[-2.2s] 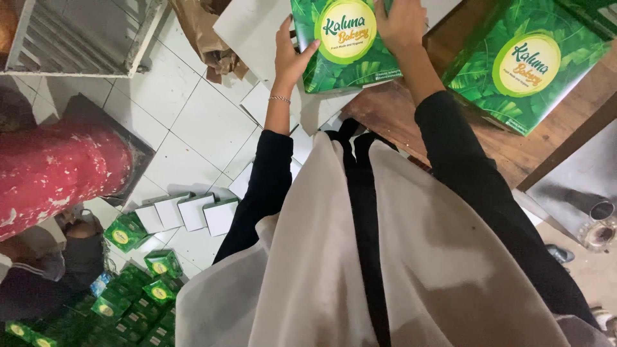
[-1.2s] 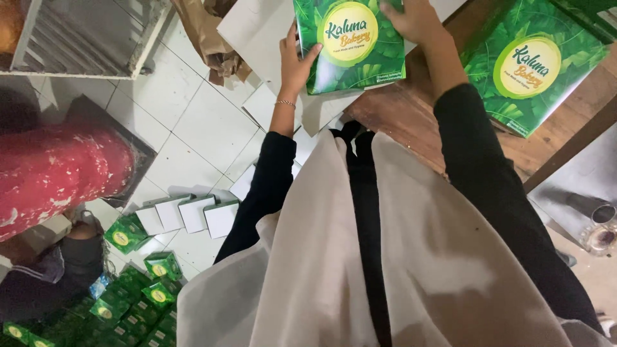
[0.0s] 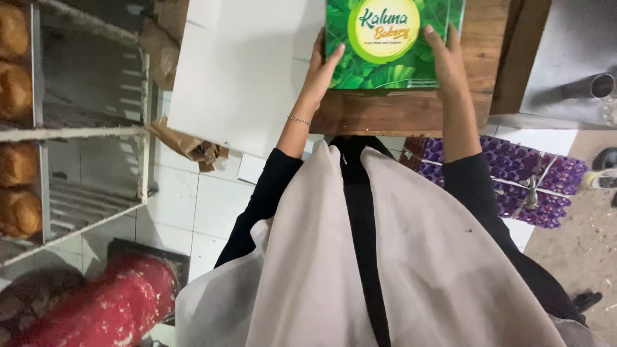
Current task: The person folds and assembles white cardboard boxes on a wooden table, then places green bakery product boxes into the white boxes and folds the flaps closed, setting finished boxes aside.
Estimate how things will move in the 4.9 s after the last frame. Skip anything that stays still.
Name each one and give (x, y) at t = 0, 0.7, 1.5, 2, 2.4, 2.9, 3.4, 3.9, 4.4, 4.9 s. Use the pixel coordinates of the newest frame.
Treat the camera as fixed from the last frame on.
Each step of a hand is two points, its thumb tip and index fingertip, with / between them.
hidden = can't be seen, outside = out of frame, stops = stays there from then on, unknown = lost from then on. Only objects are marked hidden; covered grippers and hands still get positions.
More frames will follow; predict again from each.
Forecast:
green Kaluna Bakery box: (388, 34) (416, 13) (420, 9) (440, 18) stops
white and green cardboard box blank: (246, 67) (246, 67) (246, 67) (246, 67) (258, 67) (260, 64) (256, 63) (250, 67) (243, 71) (250, 57)
left hand: (342, 45)/(322, 27) (375, 38)/(352, 21) (362, 30)/(343, 7) (300, 65)/(302, 58) (313, 78)/(316, 73) (318, 82)/(320, 78) (321, 82)/(324, 82) (343, 99)/(345, 103) (350, 108)/(352, 110) (315, 93)/(326, 91)
right hand: (428, 30)/(450, 22) (450, 15)/(458, 9) (459, 12)/(475, 9) (361, 66)/(362, 42) (328, 76)/(340, 44) (321, 76)/(337, 46) (319, 48)/(338, 32) (315, 36)/(315, 33) (309, 17)/(308, 8) outside

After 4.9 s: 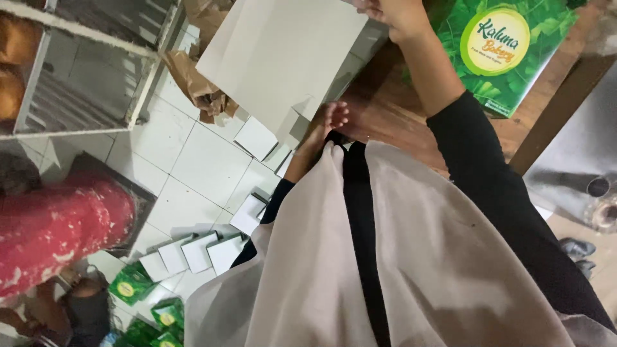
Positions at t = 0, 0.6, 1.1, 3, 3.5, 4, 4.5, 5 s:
white and green cardboard box blank: (284, 43) (306, 65) (292, 83) (228, 46) (294, 53) (306, 53) stops
left hand: (334, 101)/(345, 103) (290, 115)/(281, 102) (279, 120)/(254, 111) (240, 95)/(221, 66) (249, 100)/(258, 96) (263, 93)/(256, 82) (260, 79)/(264, 76) (262, 84)/(261, 76)
right hand: outside (375, 42)/(380, 41) (320, 105)/(313, 101) unknown

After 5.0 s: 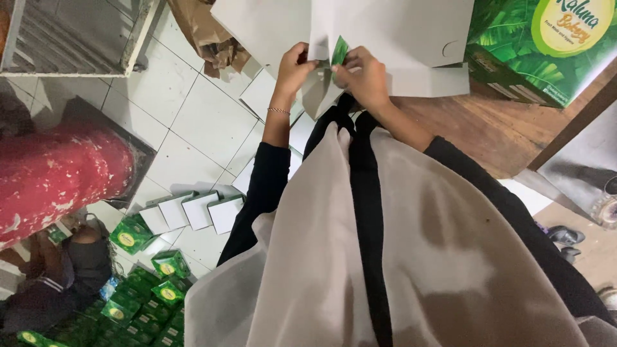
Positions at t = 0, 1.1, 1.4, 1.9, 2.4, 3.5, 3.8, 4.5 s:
white and green cardboard box blank: (393, 37) (393, 30) (391, 31) (392, 33) (392, 34) (383, 36) (385, 36) (358, 36)
left hand: (316, 62)/(315, 53) (327, 53)/(319, 54) (326, 55)/(318, 55) (324, 62)/(320, 54) (328, 65)/(313, 58) (312, 62)/(309, 59) (322, 69)/(307, 59) (294, 52)/(284, 45)
right hand: (333, 68)/(343, 63) (331, 63)/(338, 50) (333, 64)/(337, 51) (327, 64)/(331, 50) (329, 57)/(326, 54) (321, 63)/(322, 56) (323, 60)/(320, 56) (361, 52)/(356, 44)

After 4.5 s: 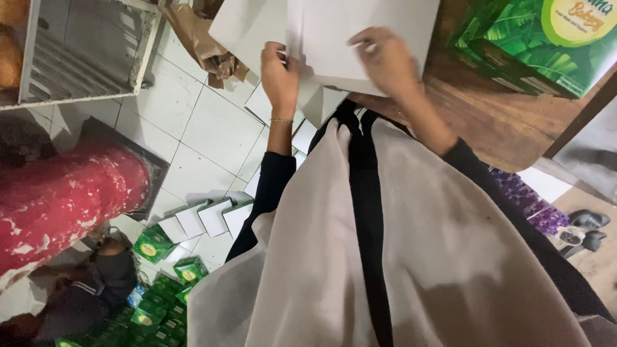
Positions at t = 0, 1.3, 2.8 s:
white and green cardboard box blank: (357, 34) (345, 33) (336, 29)
left hand: (294, 56)/(283, 50) (375, 70)/(360, 65) (360, 74)/(368, 61)
right hand: (361, 50)/(355, 43) (392, 74)/(398, 77) (364, 75)/(387, 65)

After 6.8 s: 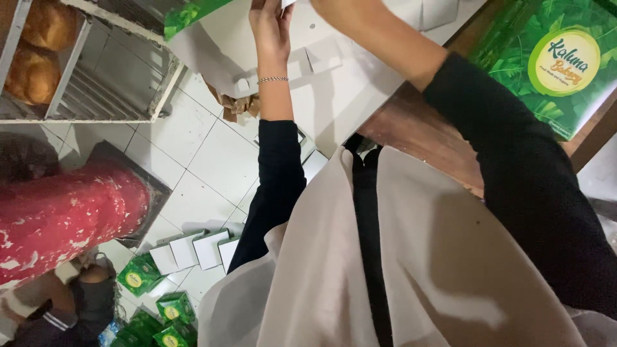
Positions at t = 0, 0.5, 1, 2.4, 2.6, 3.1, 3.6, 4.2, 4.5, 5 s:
white and green cardboard box blank: (284, 48) (320, 50) (353, 52) (356, 43) (363, 47) (360, 47) (356, 44) (348, 31) (349, 31) (357, 29)

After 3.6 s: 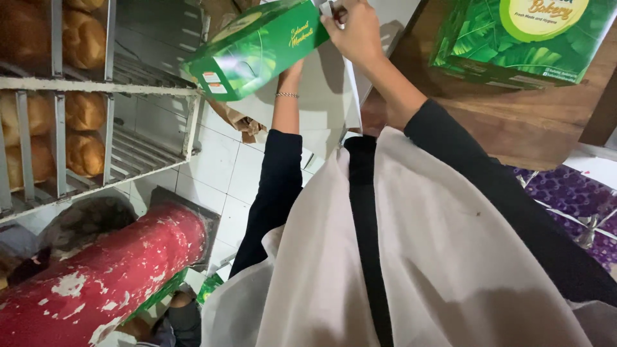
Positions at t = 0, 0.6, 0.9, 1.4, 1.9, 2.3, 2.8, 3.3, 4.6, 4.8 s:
white and green cardboard box blank: (294, 53) (284, 44) (285, 43) (297, 36) (347, 36) (352, 42) (347, 49) (359, 48) stops
left hand: (317, 32)/(309, 19) (322, 16)/(314, 19) (333, 13)/(321, 9) (342, 11)/(347, 4) (329, 25)/(328, 22) (296, 41)/(273, 25) (295, 46)/(289, 24) (292, 47)/(290, 27) (298, 27)/(288, 27) (298, 27)/(287, 29)
right hand: (327, 16)/(335, 11) (327, 21)/(329, 19) (329, 22)/(341, 10) (357, 11)/(363, 3) outside outside outside (279, 26)/(306, 3) (307, 24)/(313, 11) (306, 22)/(312, 9)

